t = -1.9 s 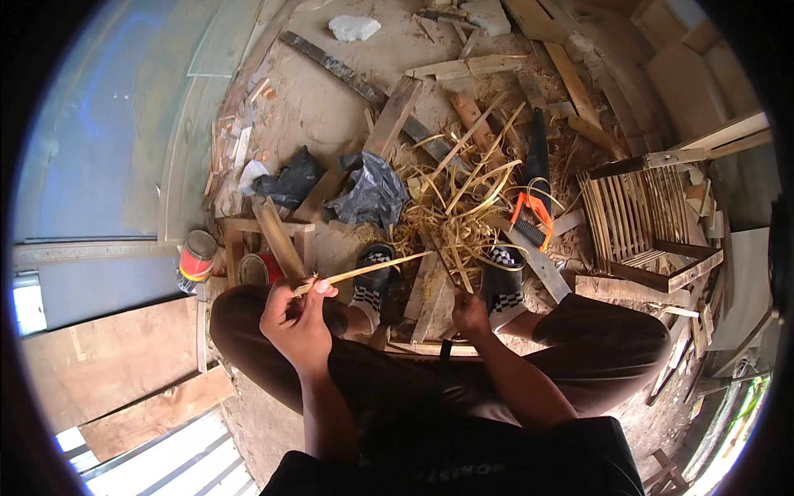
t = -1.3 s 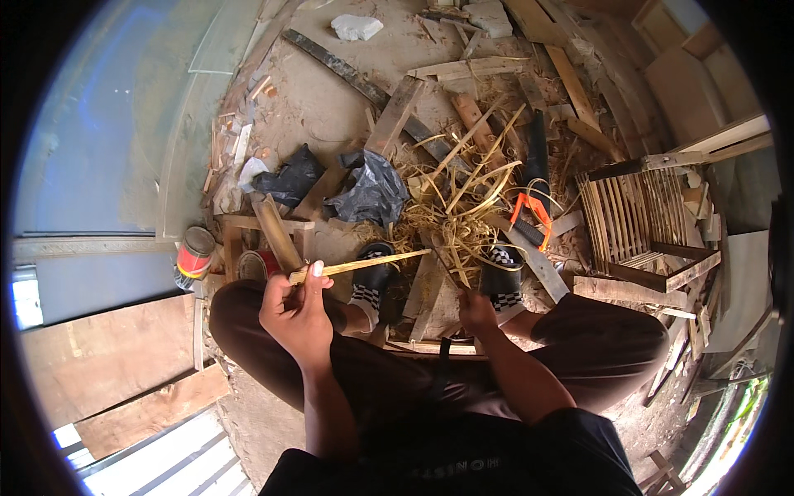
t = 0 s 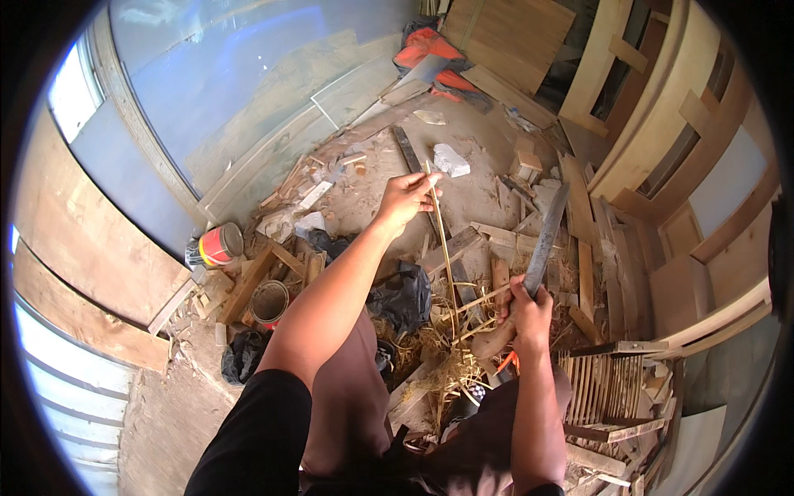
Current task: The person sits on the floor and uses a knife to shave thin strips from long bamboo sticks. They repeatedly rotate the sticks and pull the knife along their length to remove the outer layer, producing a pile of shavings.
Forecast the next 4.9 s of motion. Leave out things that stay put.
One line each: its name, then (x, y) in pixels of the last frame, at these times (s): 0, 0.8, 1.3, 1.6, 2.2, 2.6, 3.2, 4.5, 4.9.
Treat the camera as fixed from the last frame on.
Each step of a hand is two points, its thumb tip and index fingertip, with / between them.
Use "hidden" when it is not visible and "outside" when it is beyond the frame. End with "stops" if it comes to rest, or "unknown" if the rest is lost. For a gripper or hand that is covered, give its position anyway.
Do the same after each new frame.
thin bamboo stick: (445, 249) (443, 232) (493, 252) (513, 248) (524, 255) (468, 239) (389, 348) (394, 347) (400, 344)
large knife with wooden handle: (537, 264) (455, 241) (540, 248) (547, 267) (544, 279) (512, 288) (528, 323) (431, 377) (432, 383)
left hand: (436, 177)/(440, 180) (445, 179)/(449, 189) (436, 241)/(433, 238) (420, 251)/(416, 255) (443, 244)/(446, 223) (421, 201)/(429, 199) (355, 337)/(360, 340) (361, 338)/(364, 339) (368, 334)/(370, 335)
right hand: (515, 278)/(514, 284) (440, 261)/(440, 264) (534, 239)/(531, 233) (559, 250)/(556, 245) (563, 269)/(560, 262) (515, 271)/(510, 270) (525, 332)/(517, 329) (429, 396)/(429, 392) (430, 400)/(431, 397)

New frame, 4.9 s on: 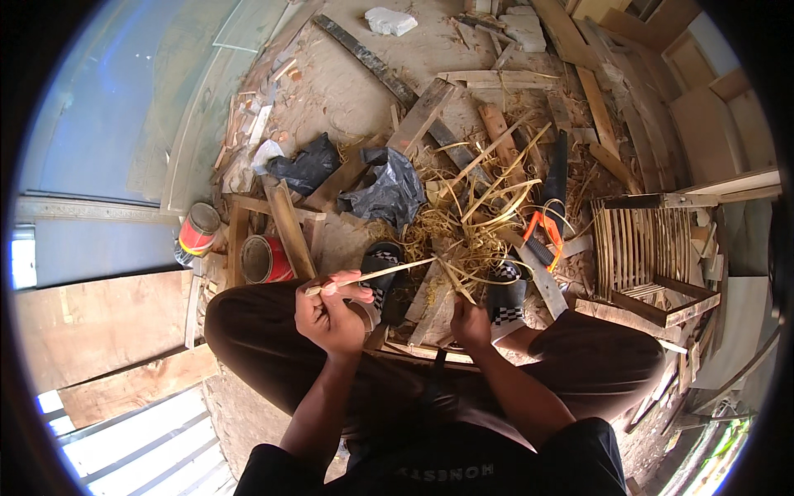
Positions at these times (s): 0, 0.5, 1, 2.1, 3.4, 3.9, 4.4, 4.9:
thin bamboo stick: (372, 275) (365, 270) (376, 280) (382, 284) (385, 298) (388, 291) stops
large knife with wooden handle: (453, 278) (459, 281) (448, 278) (430, 272) (419, 269) (432, 263) (445, 268) (453, 277)
left hand: (325, 282)/(333, 278) (314, 267)/(324, 268) (333, 287)/(356, 276) (334, 298)/(358, 290) (348, 316)/(371, 307) (345, 310)/(369, 304) (343, 296)/(368, 291) (352, 291)/(378, 290)
right hand: (456, 299)/(457, 293) (471, 300)/(471, 300) (452, 298)/(452, 291) (444, 295)/(442, 297) (434, 292)/(435, 299) (441, 289)/(439, 292) (451, 287)/(452, 296) (460, 289)/(463, 296)

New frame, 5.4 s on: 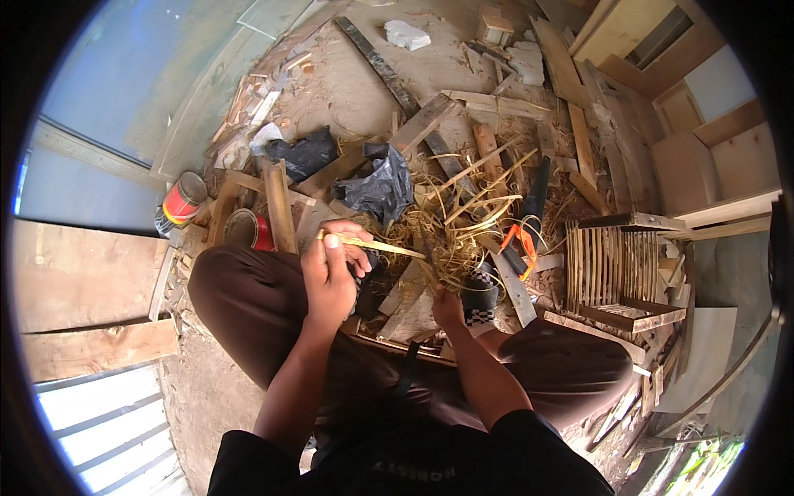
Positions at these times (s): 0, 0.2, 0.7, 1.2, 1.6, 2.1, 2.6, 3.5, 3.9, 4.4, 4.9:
thin bamboo stick: (373, 244) (377, 243) (380, 256) (384, 252) (389, 252) (389, 256) (388, 250) (390, 248) (410, 247) (401, 252) (385, 247)
large knife with wooden handle: (431, 265) (433, 268) (411, 262) (426, 268) (402, 253) (417, 264) (432, 267) (433, 269) (433, 264) (429, 266) (425, 265)
left hand: (330, 232)/(354, 231) (335, 228)/(358, 219) (354, 250)/(363, 258) (357, 252)/(367, 259) (362, 256)/(368, 260) (360, 256)/(369, 261) (343, 247)/(358, 254) (322, 242)/(347, 249) (321, 225)/(376, 262) (349, 218)/(366, 269) (325, 216)/(346, 265)
right hand: (439, 286)/(438, 293) (441, 282)/(440, 291) (416, 281)/(415, 288) (428, 283)/(426, 292) (411, 278)/(407, 283) (420, 281)/(419, 291) (430, 288)/(430, 295) (432, 284)/(428, 294) (438, 277)/(426, 301) (430, 279)/(422, 291) (428, 277)/(417, 286)

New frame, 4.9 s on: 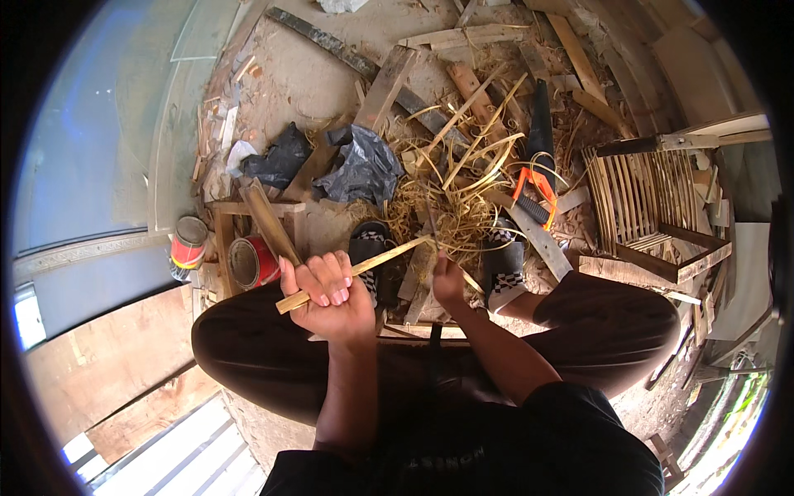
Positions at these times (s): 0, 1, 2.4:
left hand: (279, 262)/(317, 306) (262, 267)/(295, 306) (254, 266)/(274, 296)
right hand: (441, 252)/(434, 262) (438, 259)/(437, 262) (441, 268)/(443, 280)

